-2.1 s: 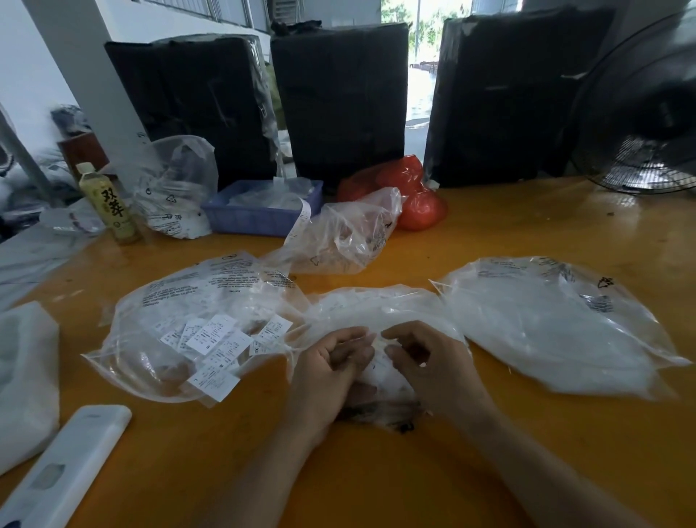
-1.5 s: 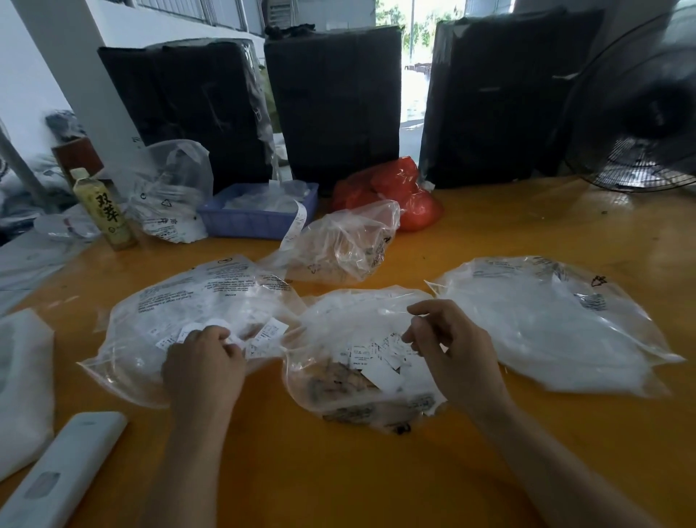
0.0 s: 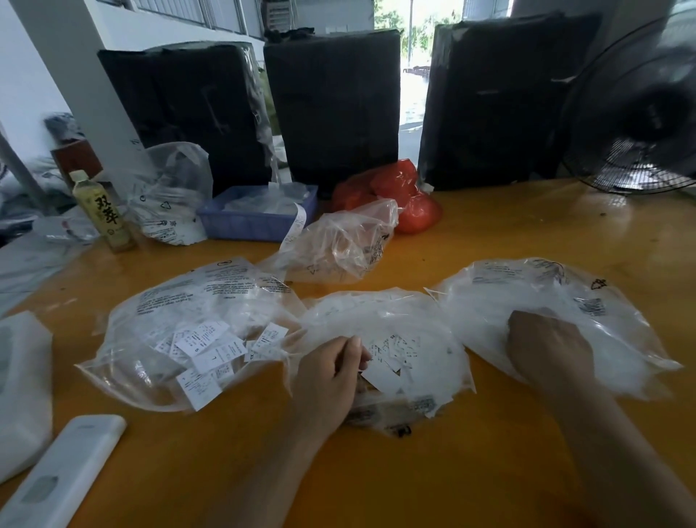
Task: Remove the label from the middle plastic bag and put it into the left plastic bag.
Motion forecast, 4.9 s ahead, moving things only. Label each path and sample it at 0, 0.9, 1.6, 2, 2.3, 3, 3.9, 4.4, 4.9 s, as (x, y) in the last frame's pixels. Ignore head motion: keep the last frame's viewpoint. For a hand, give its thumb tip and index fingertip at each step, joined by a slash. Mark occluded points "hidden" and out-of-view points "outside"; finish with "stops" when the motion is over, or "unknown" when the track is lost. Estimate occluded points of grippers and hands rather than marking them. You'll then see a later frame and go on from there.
small clear plastic pouch: hidden (446, 303) (380, 351) (378, 357) (381, 358) (356, 354) (362, 354) (372, 358) (377, 363)
left hand: (356, 336)/(370, 354) (356, 337)/(372, 356) (383, 360)/(377, 343) (364, 345)/(372, 348) (375, 350)/(372, 344) (348, 337)/(353, 333) (356, 340)/(363, 334) (366, 345)/(372, 341) (372, 346)/(381, 345)
right hand: (534, 339)/(521, 331) (454, 301)/(459, 303) (387, 341)/(385, 323) (385, 345)/(391, 363) (387, 344)/(387, 351) (386, 366)/(396, 367) (410, 325)/(411, 308) (402, 335)/(393, 316) (400, 337)/(393, 318)

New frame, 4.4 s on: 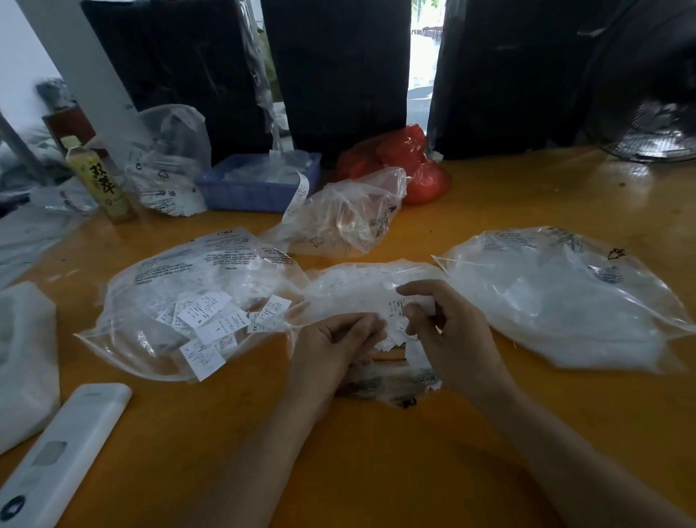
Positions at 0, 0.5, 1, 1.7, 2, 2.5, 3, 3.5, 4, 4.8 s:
small clear plastic pouch: (377, 330) (382, 334) (381, 333) (380, 333) (383, 334) (381, 336) (378, 336) (368, 314) (316, 309) (237, 302)
white printed label: (413, 308) (410, 309) (394, 324) (400, 320) (407, 313) (392, 331) (378, 337) (369, 313) (316, 309) (237, 302)
left hand: (371, 316)/(377, 313) (378, 318)/(387, 317) (373, 314)/(381, 316) (374, 317)/(383, 314) (379, 320)/(386, 318) (377, 321)/(383, 315) (371, 315)/(375, 308) (357, 317)/(357, 293) (243, 307)/(243, 298) (358, 325)/(380, 325)
right hand: (409, 307)/(400, 288) (407, 308)/(400, 289) (403, 316)/(389, 304) (405, 314)/(395, 301) (412, 307)/(403, 294) (399, 323)/(384, 303) (390, 319)/(384, 313) (405, 310)/(406, 304) (436, 285)/(435, 280) (532, 264)/(538, 304)

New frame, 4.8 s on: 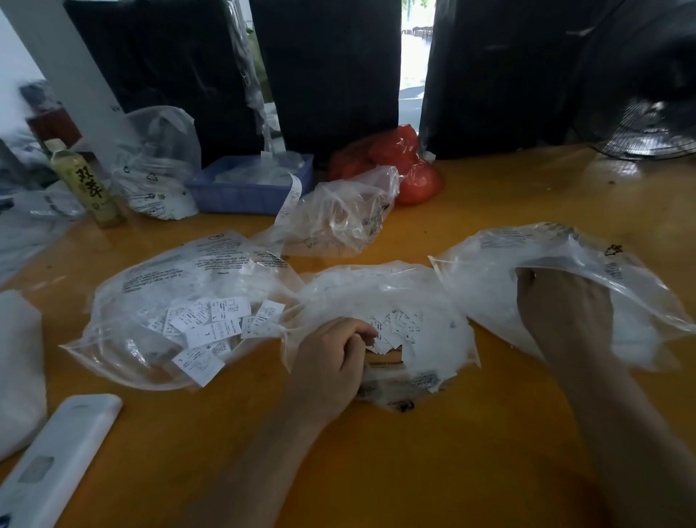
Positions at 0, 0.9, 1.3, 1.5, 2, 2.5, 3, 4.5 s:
small clear plastic pouch: hidden (386, 330) (379, 329) (382, 331) (381, 329) (365, 338) (364, 332) (361, 331)
left hand: (354, 329)/(376, 328) (388, 324)/(387, 317) (369, 317)/(378, 317) (369, 320)/(379, 321) (379, 328)/(375, 314) (367, 331)/(361, 320) (360, 318)/(366, 318) (357, 318)/(360, 313)
right hand: (527, 264)/(533, 304) (388, 317)/(397, 326) (380, 323)/(382, 308) (390, 319)/(392, 323) (385, 330)/(383, 333) (402, 332)/(417, 315) (384, 327)/(409, 293) (381, 346)/(394, 320)

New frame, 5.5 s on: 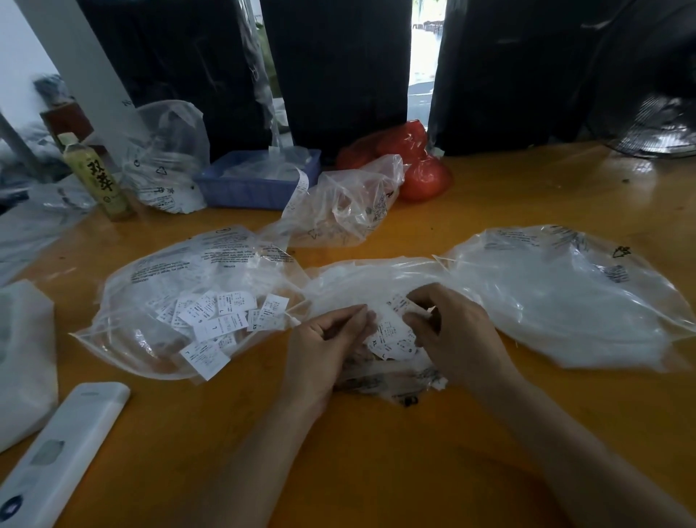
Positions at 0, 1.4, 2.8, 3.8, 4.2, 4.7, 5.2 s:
small clear plastic pouch: (370, 323) (384, 327) hidden (214, 325) stops
white printed label: (408, 308) (387, 324) hidden (214, 325) stops
small clear plastic pouch: hidden hidden hidden (385, 325) (385, 323) (377, 326) (357, 320)
left hand: (370, 315)/(368, 304) (376, 318)/(376, 306) (259, 296)/(253, 303) (382, 312)/(382, 313) (378, 323)/(373, 308) (369, 319)/(368, 307) (355, 309)/(350, 314)
right hand: (407, 310)/(402, 299) (398, 311)/(397, 306) (563, 299)/(550, 309) (394, 321)/(399, 290) (393, 317)/(398, 319) (385, 324)/(389, 322) (396, 318)/(392, 306)

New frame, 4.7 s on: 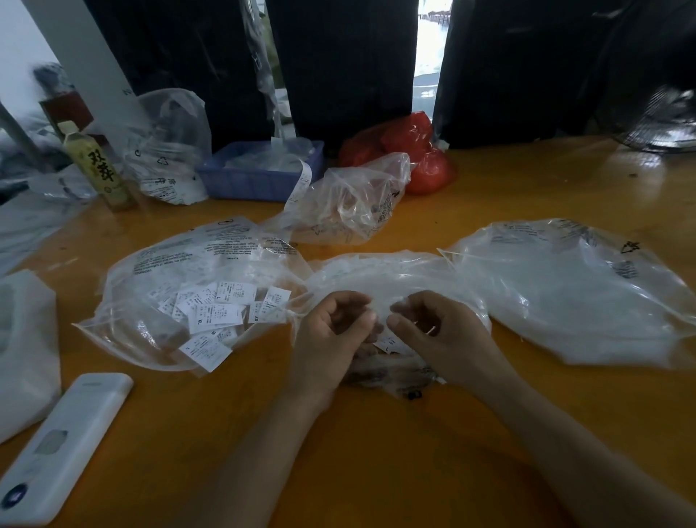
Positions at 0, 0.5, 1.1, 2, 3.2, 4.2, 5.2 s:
small clear plastic pouch: (382, 319) (361, 313) (374, 318) (380, 319) (389, 324) (346, 289) (228, 316)
white printed label: hidden hidden hidden (415, 285) (403, 312) (346, 289) (228, 316)
left hand: (373, 313)/(373, 300) (359, 302)/(354, 307) (369, 312)/(369, 308) (373, 306)/(373, 305) (381, 313)/(383, 303) (333, 295)/(337, 276) (371, 305)/(376, 314)
right hand: (390, 318)/(394, 315) (400, 311)/(396, 300) (388, 331)/(389, 313) (412, 299)/(424, 268) (397, 316)/(396, 286) (416, 298)/(419, 293) (538, 294)/(525, 284)

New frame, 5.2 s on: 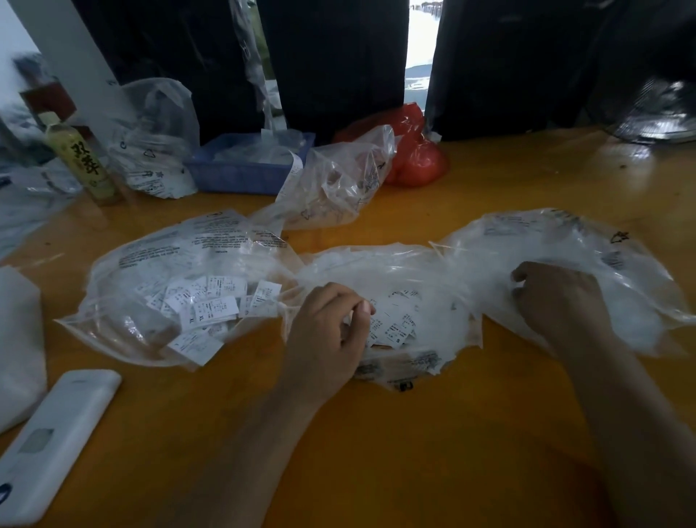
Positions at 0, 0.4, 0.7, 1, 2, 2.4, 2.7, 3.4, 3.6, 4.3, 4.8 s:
small clear plastic pouch: hidden hidden hidden hidden (393, 320) (385, 311) (380, 307) (366, 305) (350, 305) (354, 307) (366, 312)
left hand: (361, 298)/(367, 307) (356, 299)/(368, 310) (361, 299)/(371, 313) (362, 302)/(373, 313) (400, 320)/(399, 320) (372, 305)/(380, 311) (370, 303)/(375, 303) (364, 299)/(365, 304) (350, 297)/(347, 304) (354, 302)/(353, 297) (361, 301)/(370, 298)
right hand: (528, 284)/(515, 275) (530, 254)/(539, 289) (528, 247)/(523, 265) (525, 243)/(519, 269) (387, 309)/(389, 277) (391, 301)/(394, 279) (397, 290)/(405, 263) (386, 304)/(387, 323) (408, 298)/(397, 287) (379, 311)/(383, 306) (388, 300)/(389, 286)

